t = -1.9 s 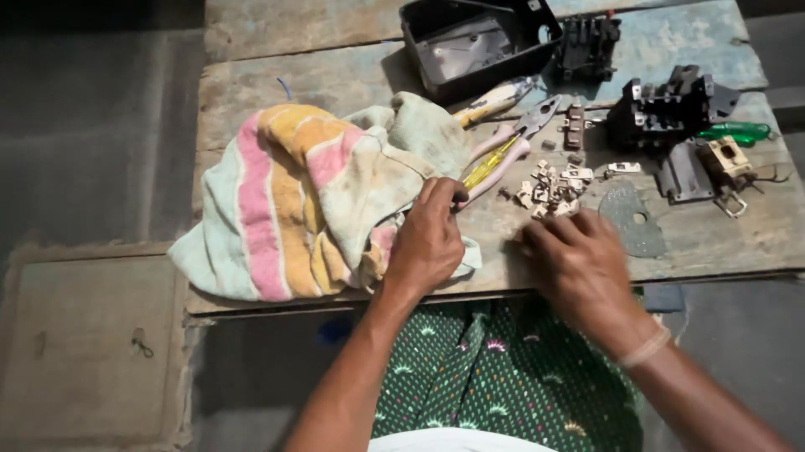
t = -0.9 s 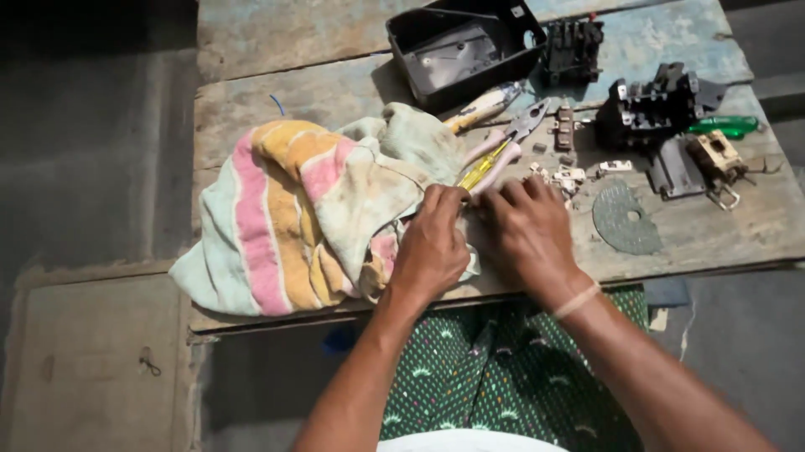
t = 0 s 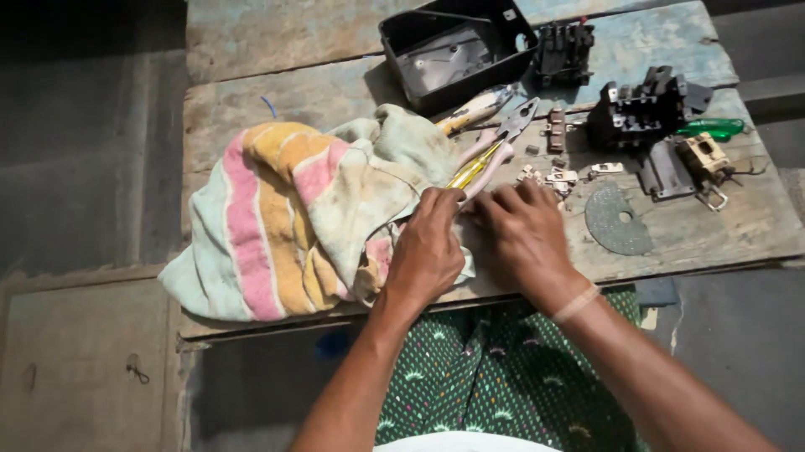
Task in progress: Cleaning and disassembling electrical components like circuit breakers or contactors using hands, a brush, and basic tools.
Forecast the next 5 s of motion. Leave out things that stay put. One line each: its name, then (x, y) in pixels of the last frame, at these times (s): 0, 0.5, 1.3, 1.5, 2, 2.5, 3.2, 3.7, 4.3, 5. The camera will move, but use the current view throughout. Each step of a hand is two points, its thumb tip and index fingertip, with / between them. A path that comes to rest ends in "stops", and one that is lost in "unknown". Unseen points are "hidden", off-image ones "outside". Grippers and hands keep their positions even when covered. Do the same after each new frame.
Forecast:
brown E-shaped iron core: hidden hidden hidden (481, 228) (505, 241) (507, 245) (522, 231) (534, 221) (515, 244) (514, 245)
left hand: (447, 231)/(462, 195) (450, 224)/(462, 185) (448, 226)/(462, 183) (444, 228)/(459, 184) (443, 225)/(460, 183) (442, 225)/(460, 184) (450, 226)/(468, 186) (484, 238)/(495, 192) (528, 284)/(512, 215) (521, 274)/(507, 213)
right hand: (485, 226)/(480, 195) (486, 230)/(481, 202) (494, 252)/(494, 226) (498, 246)/(488, 218) (522, 262)/(511, 229) (516, 263)/(510, 232) (485, 235)/(478, 210) (540, 238)/(524, 224) (528, 240)/(504, 226) (525, 236)/(499, 234)

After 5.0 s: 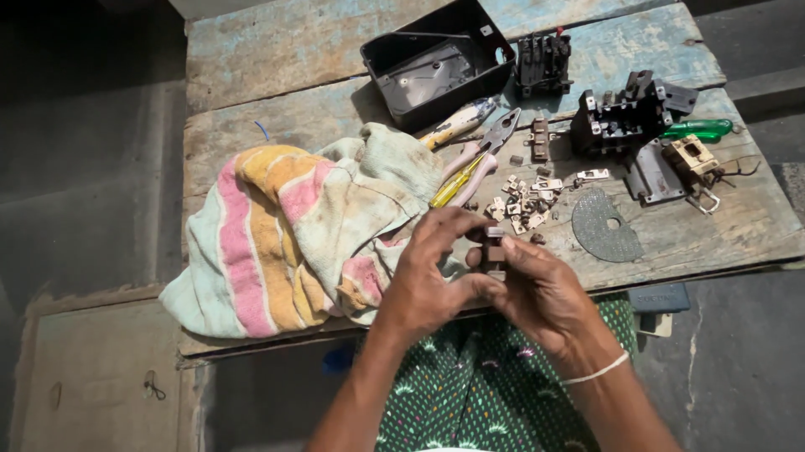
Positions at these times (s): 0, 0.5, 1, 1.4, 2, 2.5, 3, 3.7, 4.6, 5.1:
brown E-shaped iron core: (494, 252) (468, 244) (461, 240) (456, 236) (485, 244) (503, 256) (501, 249) (502, 245) (491, 247) (490, 247)
left hand: (500, 282)/(485, 221) (435, 242)/(450, 222) (424, 235)/(441, 210) (427, 240)/(445, 214) (427, 240)/(444, 216) (431, 238)/(448, 215) (433, 238)/(449, 217) (501, 277)/(491, 216) (509, 287)/(490, 217) (506, 280)/(485, 211)
right hand: (507, 243)/(482, 242) (470, 258)/(474, 243) (462, 242)/(462, 233) (462, 247)/(461, 236) (497, 264)/(495, 242) (504, 268)/(509, 252) (505, 263)/(509, 246) (520, 234)/(490, 230) (505, 234)/(475, 229) (502, 236)/(474, 231)

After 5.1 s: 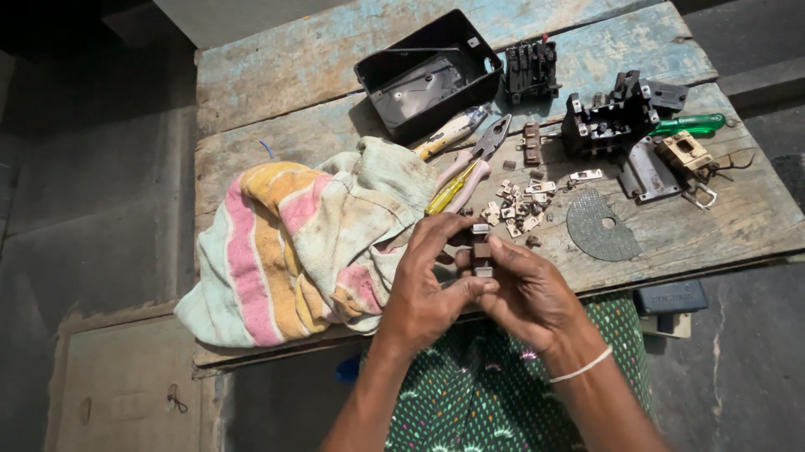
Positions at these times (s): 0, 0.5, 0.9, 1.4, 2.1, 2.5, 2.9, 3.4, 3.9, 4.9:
brown E-shaped iron core: (481, 251) (477, 246) (485, 255) (471, 236) hidden hidden hidden hidden hidden (476, 261)
left hand: (495, 282)/(473, 216) (448, 239)/(461, 218) (467, 266)/(476, 248) (450, 254)/(461, 239) (465, 270)/(466, 266) (465, 275)/(469, 263) (463, 269)/(465, 262) (460, 242)/(461, 235) (457, 264)/(458, 252) (451, 285)/(458, 272)
right hand: (493, 240)/(466, 236) (495, 264)/(487, 241) (489, 269)/(483, 242) (490, 257)/(475, 224) (499, 273)/(483, 241) (498, 273)/(482, 241) (496, 267)/(480, 236) (484, 255)/(477, 223) (489, 270)/(480, 241) (493, 277)/(483, 246)

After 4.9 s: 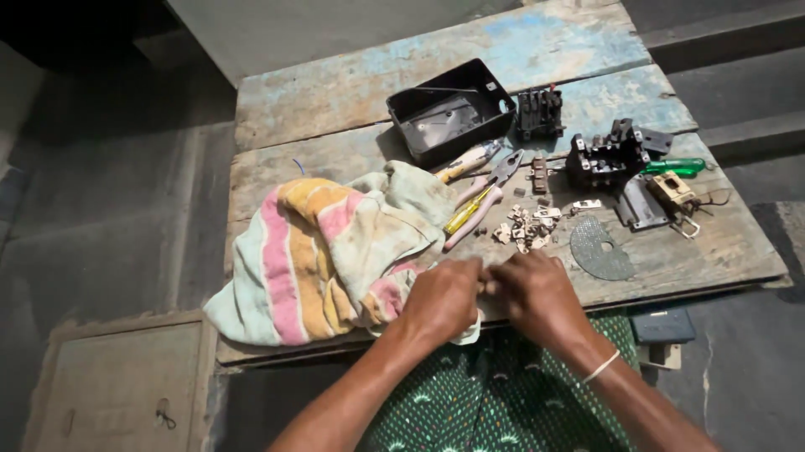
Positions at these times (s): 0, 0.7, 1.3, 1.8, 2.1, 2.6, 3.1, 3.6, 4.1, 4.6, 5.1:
brown E-shaped iron core: (487, 279) (494, 265) (495, 265) (484, 280) (467, 259) (471, 236) (431, 232) (424, 233) (426, 226) (435, 217) (440, 220)
yellow-handled screwdriver: (464, 215) (464, 215) (464, 215) (464, 215) (464, 215) (464, 215) (464, 215) (458, 237) (455, 247) (546, 181) (509, 246)
left hand: (463, 300)/(469, 288) (499, 296)/(490, 235) (503, 292)/(493, 234) (478, 252)/(475, 237) (457, 229)/(462, 225) (449, 228)/(459, 216) (408, 222)/(434, 213) (405, 221)/(422, 213) (405, 215)/(428, 207) (406, 202)/(427, 190) (418, 204)/(427, 198)
right hand: (502, 294)/(493, 265) (506, 265)/(484, 253) (507, 263)/(488, 254) (494, 289)/(495, 278) (473, 273)/(481, 266) (472, 250)/(479, 233) (482, 221)/(466, 201) (489, 234)/(460, 226) (489, 238)/(455, 230) (519, 190)/(527, 188) (487, 230)/(487, 222)

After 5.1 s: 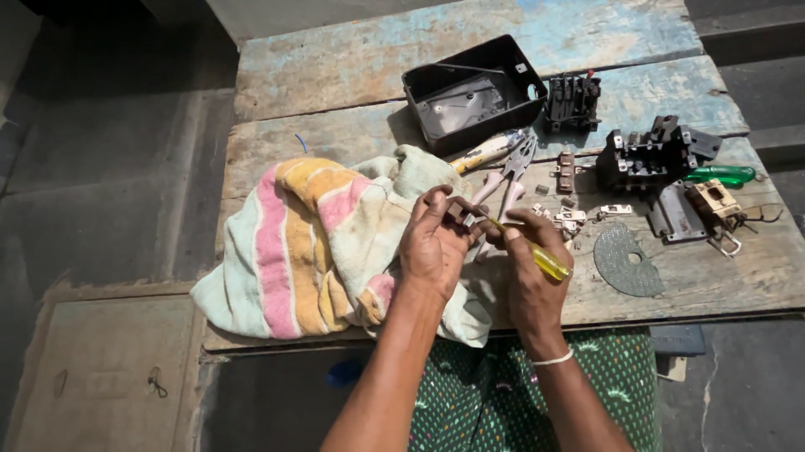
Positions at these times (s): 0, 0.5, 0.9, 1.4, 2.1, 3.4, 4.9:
yellow-handled screwdriver: (541, 256) (537, 254) (534, 256) (524, 271) (525, 261) (527, 275) (508, 247)
right hand: (512, 231)/(512, 222) (509, 226)/(495, 223) (506, 225)/(493, 222) (497, 243)/(487, 240) (499, 229)/(489, 226) (497, 244)/(489, 241) (482, 217)/(475, 216)

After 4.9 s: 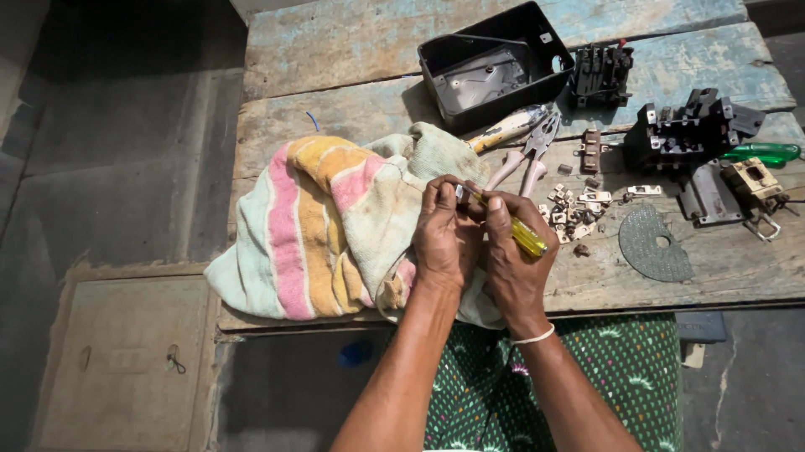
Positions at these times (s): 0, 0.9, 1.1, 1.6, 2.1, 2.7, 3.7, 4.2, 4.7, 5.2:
brown E-shaped iron core: (467, 196) (467, 197) (466, 197) (467, 195) (464, 202) (461, 206) (471, 207) (464, 197) (465, 196) (482, 188)
yellow-handled screwdriver: (522, 235) (521, 236) (519, 243) (520, 235) (540, 237) (541, 233) (552, 234) (521, 184) (506, 193) (506, 193)
left hand: (443, 187)/(454, 184) (442, 188)/(453, 183) (444, 184)/(454, 180) (441, 188)/(452, 184) (438, 189)/(450, 186) (437, 186)/(457, 195) (448, 184)/(473, 180) (437, 185)/(455, 173) (440, 177)/(450, 179) (457, 175)/(463, 169)
right hand: (493, 202)/(485, 200) (493, 203)/(484, 200) (489, 211)/(480, 207) (490, 204)/(483, 198) (507, 204)/(492, 202) (505, 204)/(489, 206) (519, 207)/(506, 216) (510, 199)/(533, 200) (470, 292)/(492, 280) (557, 218)/(546, 212)

